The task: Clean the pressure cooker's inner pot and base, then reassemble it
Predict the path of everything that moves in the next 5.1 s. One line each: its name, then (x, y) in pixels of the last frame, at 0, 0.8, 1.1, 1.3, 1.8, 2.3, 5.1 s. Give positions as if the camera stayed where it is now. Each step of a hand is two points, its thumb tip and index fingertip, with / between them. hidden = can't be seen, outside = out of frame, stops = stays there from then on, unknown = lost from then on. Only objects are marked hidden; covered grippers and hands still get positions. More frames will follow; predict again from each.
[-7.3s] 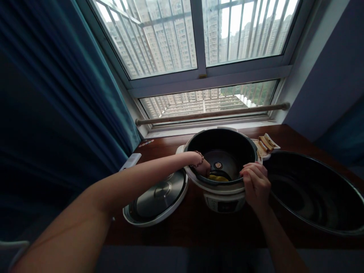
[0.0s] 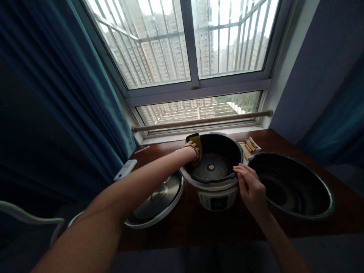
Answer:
yellow cleaning cloth: (195, 146) (179, 146) (194, 165) (203, 169) (229, 171) (217, 142) (247, 221)
left hand: (207, 153)/(207, 149) (181, 159)/(183, 157) (201, 187)/(205, 174) (213, 191)/(217, 176) (192, 174)/(196, 167) (192, 175)/(195, 167) (184, 144)/(237, 134)
right hand: (240, 176)/(234, 170) (238, 176)/(233, 171) (238, 175)/(232, 171) (218, 181)/(211, 169) (234, 179)/(225, 172) (217, 138)/(216, 139) unknown

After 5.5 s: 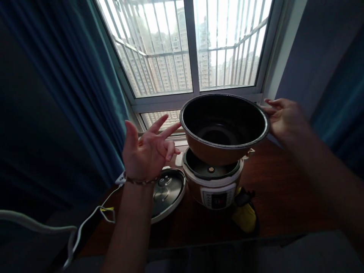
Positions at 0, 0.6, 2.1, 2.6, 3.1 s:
dark inner pot: (224, 129) (213, 144) (212, 157) stops
left hand: (126, 118)/(171, 114) (148, 134)/(173, 130) (165, 155)/(180, 151) (170, 156)/(180, 153) (176, 160)/(178, 154)
right hand: (268, 105)/(270, 100) (242, 124)/(245, 121) (235, 141)/(238, 139) (233, 143)/(236, 141) unknown

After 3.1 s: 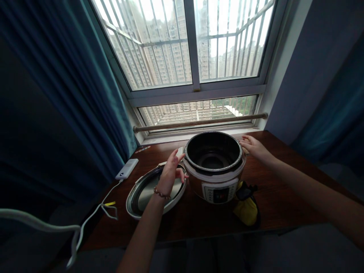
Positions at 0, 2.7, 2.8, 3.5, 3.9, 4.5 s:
pressure cooker lid: (155, 192) hidden (155, 137) (202, 143) (210, 149) (216, 152)

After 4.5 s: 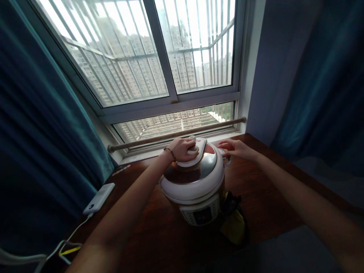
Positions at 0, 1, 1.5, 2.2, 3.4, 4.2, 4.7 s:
yellow cleaning cloth: (234, 223) (234, 223) (234, 223) (234, 223) (233, 227) (250, 216) (247, 216)
left hand: (197, 153)/(191, 151) (199, 150)/(192, 148) (162, 151)/(164, 147) (160, 163)/(162, 166) (217, 234)/(218, 230) (231, 223)/(229, 217) outside/(254, 236)
right hand: (224, 155)/(219, 145) (215, 146)/(213, 140) (231, 145)/(225, 148) (220, 151)/(219, 148) (233, 214)/(225, 198) (259, 188)/(261, 193) (245, 219)/(244, 202)

